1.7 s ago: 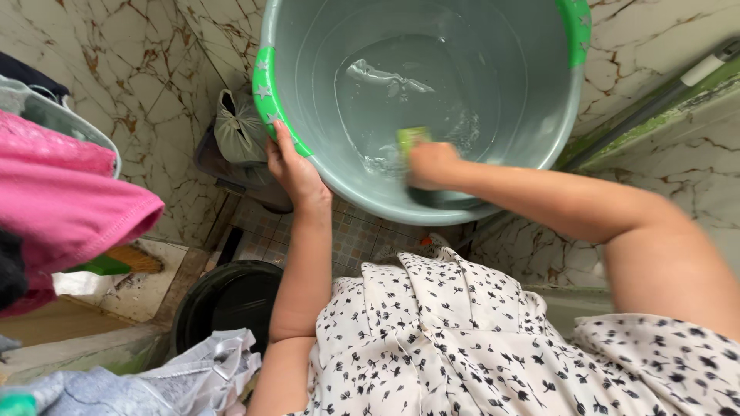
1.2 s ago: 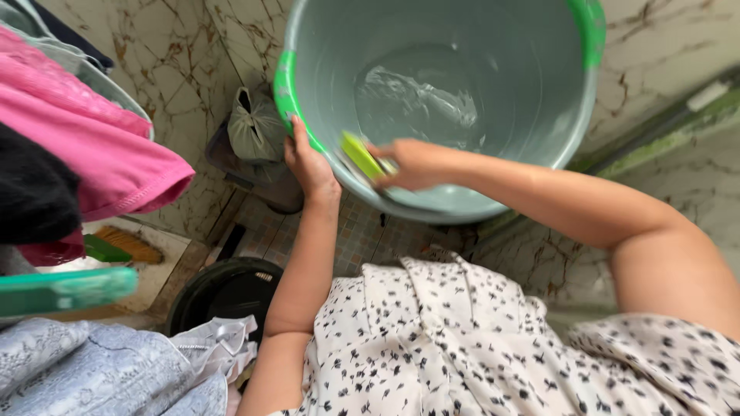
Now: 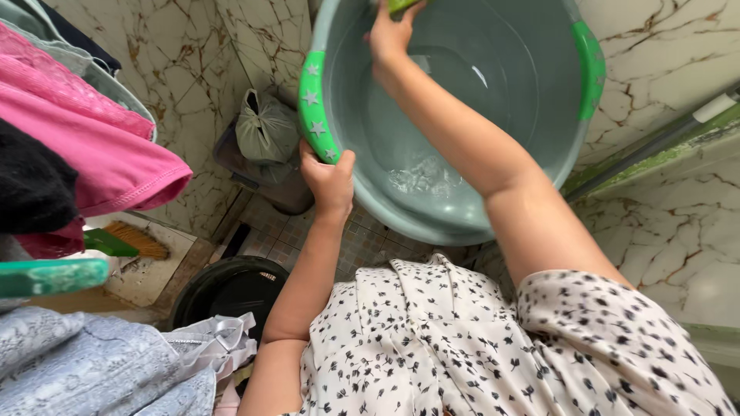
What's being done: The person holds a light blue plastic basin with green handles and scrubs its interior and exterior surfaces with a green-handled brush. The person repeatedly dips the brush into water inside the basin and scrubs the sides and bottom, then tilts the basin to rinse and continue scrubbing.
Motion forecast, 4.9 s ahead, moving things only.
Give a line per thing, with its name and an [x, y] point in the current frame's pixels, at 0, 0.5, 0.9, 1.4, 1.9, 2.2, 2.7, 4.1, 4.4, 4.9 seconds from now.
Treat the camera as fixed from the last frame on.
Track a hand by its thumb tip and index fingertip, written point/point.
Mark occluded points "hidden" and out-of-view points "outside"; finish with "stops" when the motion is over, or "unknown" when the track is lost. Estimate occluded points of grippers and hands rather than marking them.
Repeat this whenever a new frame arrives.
light blue plastic basin with green handles: [449, 98] [451, 104] [453, 106] [453, 105] [449, 111] [445, 119] [443, 116] [438, 110] [439, 106] [454, 106]
lime green scrub brush with white bristles: [399, 5] [379, 40] [478, 29] [419, 40] [422, 209] [503, 105] [443, 188] [407, 89] [400, 156] [466, 95]
right hand: [365, 20]/[385, 9] [371, 33]/[381, 31] [410, 10]/[429, 15] [374, 57]/[389, 53] [447, 224]/[416, 187] [520, 109]/[506, 99] [464, 206]/[456, 190] [424, 123]/[413, 93] [429, 176]/[414, 143] [464, 117]/[477, 82]

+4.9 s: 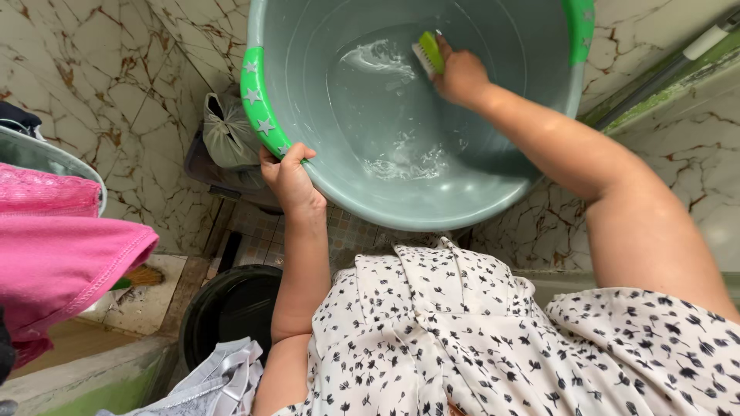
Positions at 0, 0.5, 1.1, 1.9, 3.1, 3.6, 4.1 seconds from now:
light blue plastic basin with green handles: [414, 76] [416, 88] [427, 94] [426, 99] [425, 102] [418, 99] [406, 95]
lime green scrub brush with white bristles: [430, 55] [347, 147] [474, 124] [484, 151] [433, 196] [505, 123] [392, 189]
left hand: [304, 152]/[285, 134] [308, 149]/[287, 129] [342, 135]/[319, 111] [331, 138]/[309, 120] [331, 141]/[310, 121] [335, 141]/[308, 114] [297, 139]/[278, 130]
right hand: [432, 80]/[439, 39] [357, 163]/[351, 118] [480, 139]/[477, 107] [493, 169]/[495, 143] [455, 205]/[440, 181] [512, 141]/[512, 115] [392, 201]/[385, 173]

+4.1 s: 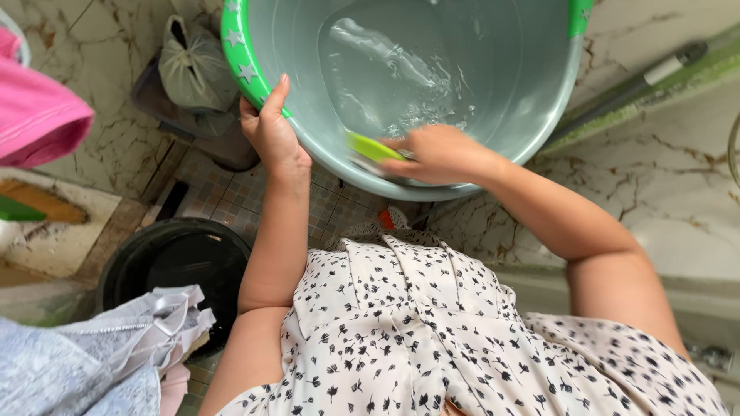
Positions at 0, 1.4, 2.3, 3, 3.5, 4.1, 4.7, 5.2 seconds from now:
light blue plastic basin with green handles: [405, 55] [390, 65] [371, 27] [353, 20] [349, 20] [331, 16] [353, 35] [361, 62]
lime green scrub brush with white bristles: [375, 153] [587, 125] [431, 149] [499, 40] [409, 145] [486, 10] [573, 9] [586, 18]
left hand: [285, 78]/[265, 66] [268, 101]/[241, 90] [265, 121]/[196, 96] [262, 131]/[196, 112] [267, 128]/[198, 119] [256, 132]/[190, 127] [254, 138]/[174, 123] [197, 91]/[147, 69]
right hand: [374, 163]/[369, 136] [565, 148]/[600, 136] [422, 156]/[448, 135] [469, 81]/[501, 63] [407, 148]/[449, 117] [454, 69]/[488, 37] [558, 57]/[571, 30] [606, 51]/[577, 16]

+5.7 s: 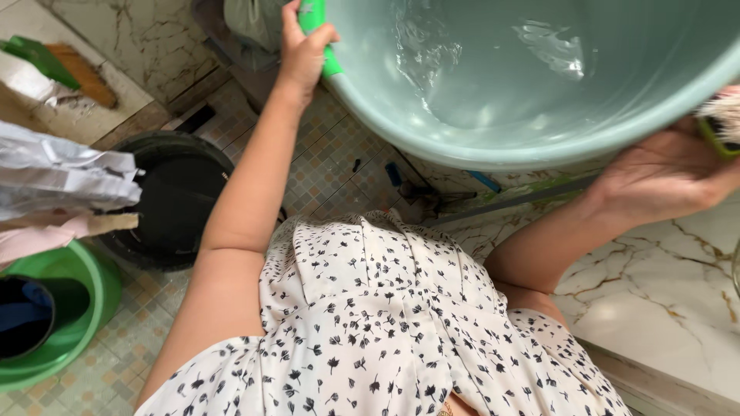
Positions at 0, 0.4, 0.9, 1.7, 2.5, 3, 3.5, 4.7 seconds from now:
light blue plastic basin with green handles: [509, 40] [516, 45] [498, 47] [550, 45] [551, 38] [522, 53] [513, 65] [540, 25]
lime green scrub brush with white bristles: [724, 122] [738, 134] outside [527, 153] [613, 106] [580, 127] [592, 134] [473, 137]
left hand: [332, 34]/outside [320, 32]/outside [426, 145]/[397, 129] [457, 134]/[408, 123] [461, 119]/[401, 100] [454, 111]/[387, 97] [471, 116]/[399, 100] [459, 71]/[401, 83]
right hand: outside outside outside [492, 166]/[551, 173] [543, 139]/[587, 140] [528, 148]/[559, 147] [538, 150]/[564, 153] [479, 147]/[529, 150]

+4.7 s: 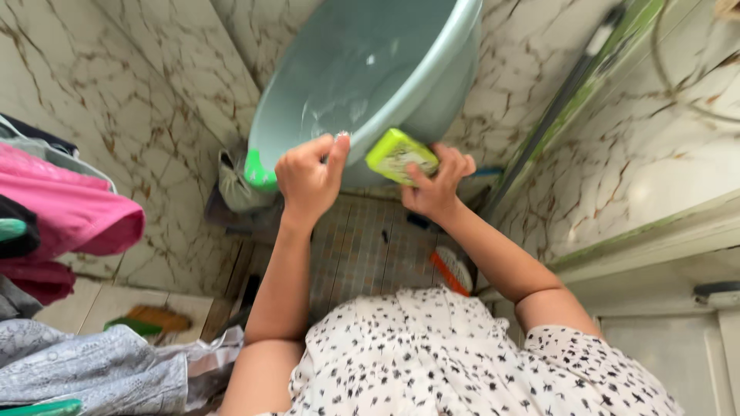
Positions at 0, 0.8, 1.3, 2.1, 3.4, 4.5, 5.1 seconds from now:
light blue plastic basin with green handles: [368, 81] [362, 81] [347, 68] [342, 80] [307, 97] [325, 93] [330, 94]
lime green scrub brush with white bristles: [402, 157] [485, 28] outside [443, 31] [465, 12] [476, 46] [425, 100]
left hand: [346, 134]/[326, 164] [320, 132]/[292, 158] [309, 141]/[278, 142] [352, 127]/[317, 110] [315, 125]/[267, 132] [316, 136]/[268, 132] [329, 109]/[278, 123]
right hand: [415, 159]/[437, 137] [477, 69]/[502, 22] [473, 51]/[505, 6] [449, 71]/[477, 20] [454, 48]/[482, 3] [478, 66]/[497, 32] [416, 124]/[438, 92]

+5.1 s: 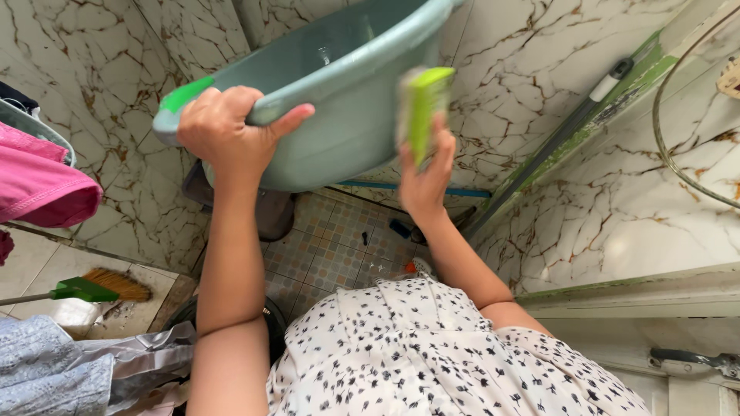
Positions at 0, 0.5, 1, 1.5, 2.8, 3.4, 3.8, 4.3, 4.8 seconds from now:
light blue plastic basin with green handles: [321, 92] [366, 81] [358, 77] [374, 91] [316, 104] [353, 94] [372, 96] [369, 93] [375, 87]
lime green scrub brush with white bristles: [423, 113] [476, 109] [439, 98] [512, 80] [459, 121] [468, 137] [481, 123] [482, 115] [490, 115]
left hand: [317, 109]/[257, 114] [356, 114]/[296, 108] [310, 57]/[296, 73] [354, 80]/[284, 74] [327, 83]/[258, 70] [327, 56]/[254, 60] [320, 58]/[261, 50] [294, 54]/[247, 46] [301, 68]/[249, 54]
right hand: [409, 138]/[438, 108] [446, 134]/[483, 108] [415, 139]/[444, 110] [491, 114]/[518, 93] [447, 135]/[464, 127] [441, 154]/[471, 147] [458, 137]/[487, 128] [459, 135]/[481, 120] [467, 133]/[497, 119]

